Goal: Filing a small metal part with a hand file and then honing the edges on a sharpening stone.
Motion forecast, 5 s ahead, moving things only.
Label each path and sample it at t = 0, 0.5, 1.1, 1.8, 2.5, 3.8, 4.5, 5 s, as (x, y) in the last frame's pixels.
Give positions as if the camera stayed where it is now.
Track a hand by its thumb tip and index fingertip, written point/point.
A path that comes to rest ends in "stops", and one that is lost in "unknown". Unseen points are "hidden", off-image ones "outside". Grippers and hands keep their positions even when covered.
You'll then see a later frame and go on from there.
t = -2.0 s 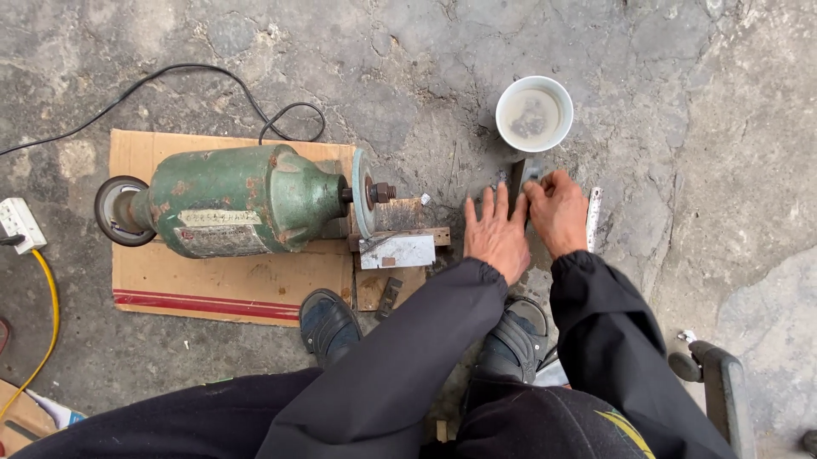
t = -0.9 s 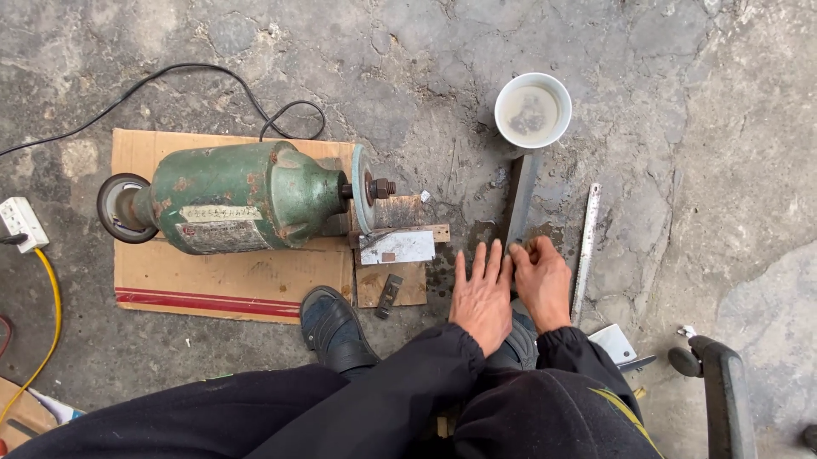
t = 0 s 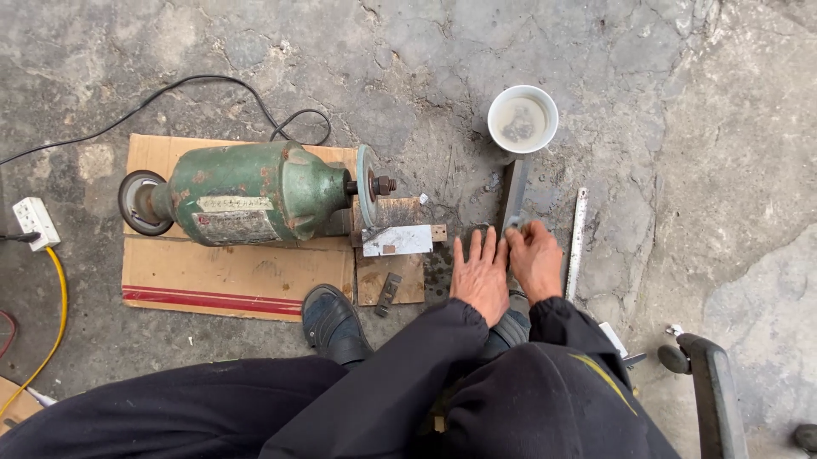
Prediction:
small slotted metal blade: (514, 229) (518, 208) (520, 200) (516, 245) (522, 181) (514, 228) (523, 184) (525, 192)
dark brown sharpening stone: (511, 210) (513, 202) (512, 201) (511, 209) (510, 193) (512, 207) (513, 194) (516, 200)
left hand: (499, 282)/(502, 242) (505, 258)/(508, 219) (503, 254)/(507, 214) (500, 303)/(502, 258) (519, 232)/(513, 198) (511, 279)/(506, 241) (518, 242)/(511, 200) (515, 249)/(514, 208)
right hand: (509, 233)/(517, 244) (515, 212)/(521, 222) (515, 204)/(519, 217) (515, 246)/(516, 262) (522, 182)/(527, 198) (511, 226)/(514, 240) (520, 185)/(525, 202) (521, 192)/(528, 209)

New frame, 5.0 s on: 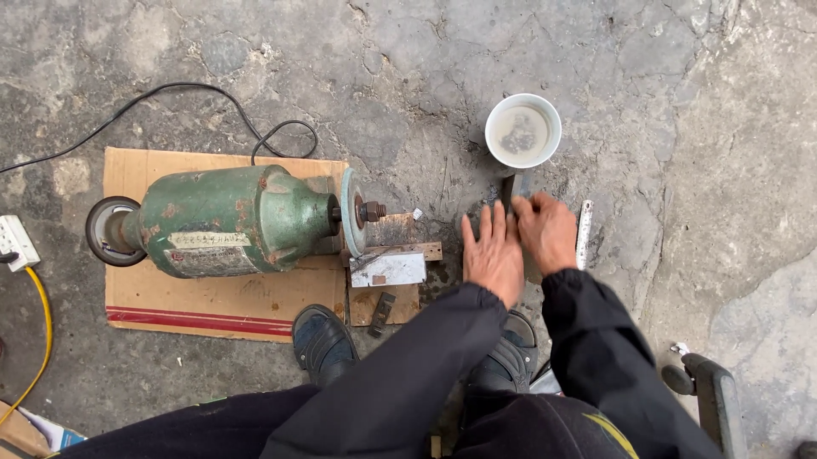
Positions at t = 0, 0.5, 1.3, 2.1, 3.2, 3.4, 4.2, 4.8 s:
small slotted metal blade: (520, 200) (519, 255) (596, 259) (566, 257) (524, 240) (524, 240) (520, 233) (519, 236)
dark brown sharpening stone: (511, 208) (506, 216) (502, 223) (506, 219) (518, 253) stops
left hand: (511, 260)/(509, 217) (500, 299)/(504, 260) (499, 274)/(479, 245) (492, 268)/(495, 240) (497, 280)/(506, 237) (490, 275)/(513, 230) (498, 279)/(511, 240) (486, 322)/(499, 278)
right hand: (516, 201)/(523, 217) (516, 246)/(522, 263) (602, 244)/(599, 266) (568, 242)/(566, 264) (523, 234)/(530, 249) (523, 234)/(532, 250) (519, 229)/(528, 247) (514, 227)/(522, 243)

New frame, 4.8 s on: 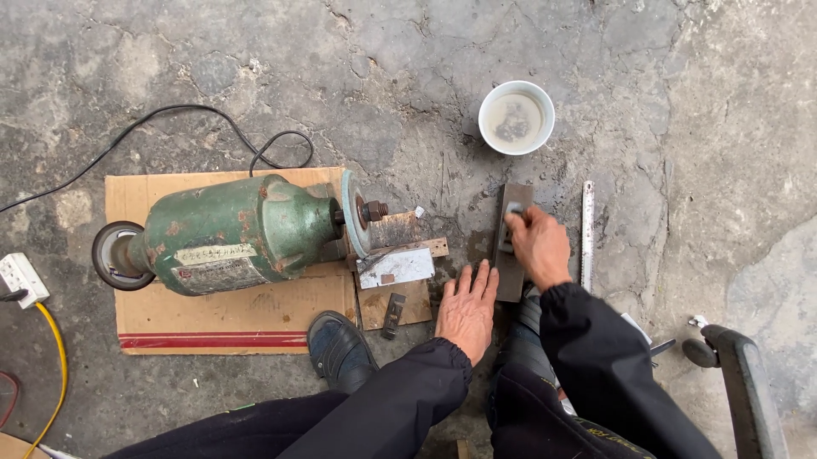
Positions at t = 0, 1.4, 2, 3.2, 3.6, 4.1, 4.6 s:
small slotted metal blade: (512, 226) (796, 437) outside outside outside outside outside
dark brown sharpening stone: (512, 242) (492, 209) (505, 210) (506, 231) stops
green-topped table on a wheeled chair base: (748, 395) (748, 395) (748, 395) outside outside outside outside
left hand: (487, 314)/(495, 269) (494, 240)/(461, 215) (523, 242)/(481, 203) outside outside outside outside
right hand: (507, 217)/(516, 233) (812, 429)/(791, 436) outside outside outside outside outside

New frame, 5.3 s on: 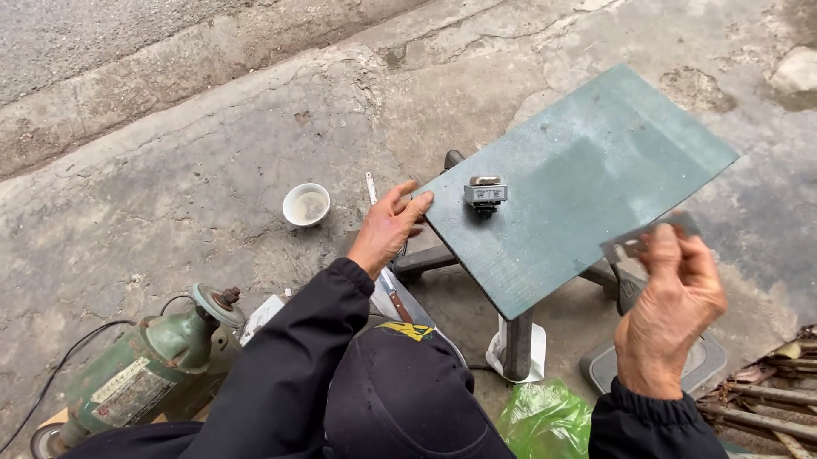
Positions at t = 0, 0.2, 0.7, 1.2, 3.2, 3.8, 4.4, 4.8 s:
small slotted metal blade: (648, 237) (575, 236) (562, 230) (584, 229) (566, 209) (537, 219) (572, 209) (572, 198)
dark brown sharpening stone: (351, 259) (351, 259) (351, 259) (351, 259) (351, 259) (356, 260) (473, 157) (511, 190)
green-topped table on a wheeled chair base: (571, 189) (544, 191) stops
small metal transformer: (485, 195) (485, 195) (480, 194) (452, 170) (241, 416) (241, 416) hidden hidden
left hand: (428, 199)/(417, 184) (438, 206)/(418, 182) (497, 210)/(464, 156) (483, 186)/(442, 124) (353, 341)/(340, 320) (364, 294)/(355, 292) (463, 200)/(456, 196) (500, 247)/(479, 198)
right hand: (661, 235)/(661, 235) (581, 222)/(577, 234) (569, 220)/(565, 232) (598, 219)/(594, 226) (582, 210)/(569, 190) (540, 211)/(542, 218) (587, 195)/(583, 215) (576, 192)/(581, 202)

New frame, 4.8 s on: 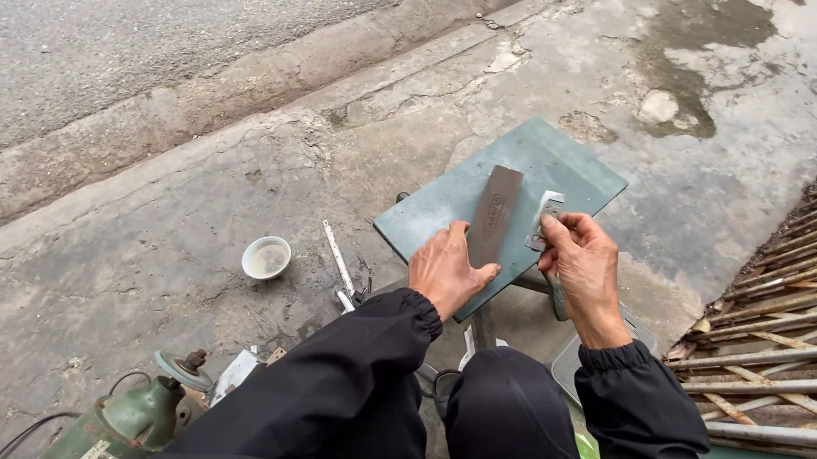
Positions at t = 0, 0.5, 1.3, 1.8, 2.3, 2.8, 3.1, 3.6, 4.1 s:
small slotted metal blade: (545, 221) (532, 251) (560, 247) (529, 251) (530, 247) (526, 229) (529, 246) (574, 238) (574, 239)
dark brown sharpening stone: (493, 219) (512, 238) (527, 232) (521, 224) (521, 224) (521, 224) (521, 224) (532, 226) (501, 204)
left hand: (491, 271)/(463, 229) (506, 302)/(506, 263) (527, 291)/(505, 245) (487, 264)/(508, 227) (480, 259)/(515, 235) (473, 252)/(495, 207) (499, 265)/(494, 218) (552, 253)/(508, 212) (500, 241)/(474, 179)
right hand: (548, 214)/(553, 223) (533, 246)/(537, 250) (561, 235)/(568, 247) (522, 248)/(535, 254) (523, 248)/(537, 255) (520, 231)/(533, 237) (523, 248)/(538, 256) (576, 229)/(581, 243) (581, 229)/(584, 243)

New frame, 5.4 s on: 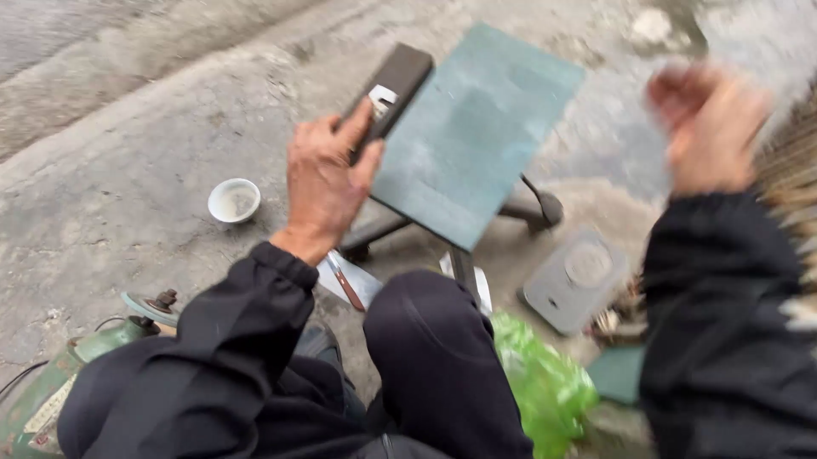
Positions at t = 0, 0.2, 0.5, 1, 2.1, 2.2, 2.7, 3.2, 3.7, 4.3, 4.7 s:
small slotted metal blade: (378, 105) (380, 128) (407, 180) (420, 177) (287, 195) (302, 225) (300, 296) (309, 313) (312, 311) (313, 309) (325, 304)
dark brown sharpening stone: (384, 102) (387, 125) (410, 176) (425, 174) (294, 192) (305, 220) (300, 288) (308, 303) (310, 301) (312, 301) (320, 297)
green-topped table on a wheeled chair base: (466, 134) (466, 134) (474, 175) (521, 172) (588, 265) stops
steel cleaver: (351, 282) (351, 282) (351, 282) (351, 282) (351, 282) (351, 282) (368, 323) (370, 318) (363, 309) (416, 273) (447, 255)
small wooden-handled knife: (338, 273) (338, 273) (338, 273) (338, 273) (338, 273) (338, 273) (338, 273) (329, 290) (332, 287) (375, 276) (427, 265)
left hand: (375, 146)/(369, 101) (386, 164)/(376, 127) (405, 208)/(403, 175) (417, 207)/(413, 174) (292, 217)/(287, 191) (305, 245)/(299, 225) (312, 307)/(295, 297) (324, 320)/(308, 314) (327, 319)/(310, 312) (329, 316)/(310, 308) (338, 313)/(320, 302)
right hand: (705, 71)/(694, 61) (629, 101)/(621, 122) (490, 190)/(488, 199) (557, 189)/(561, 191) (465, 200)/(465, 180) (402, 230)/(406, 219) (412, 343)/(414, 327) (411, 340)/(418, 333) (380, 324)/(409, 320) (406, 306)/(424, 322) (442, 281)/(471, 277)

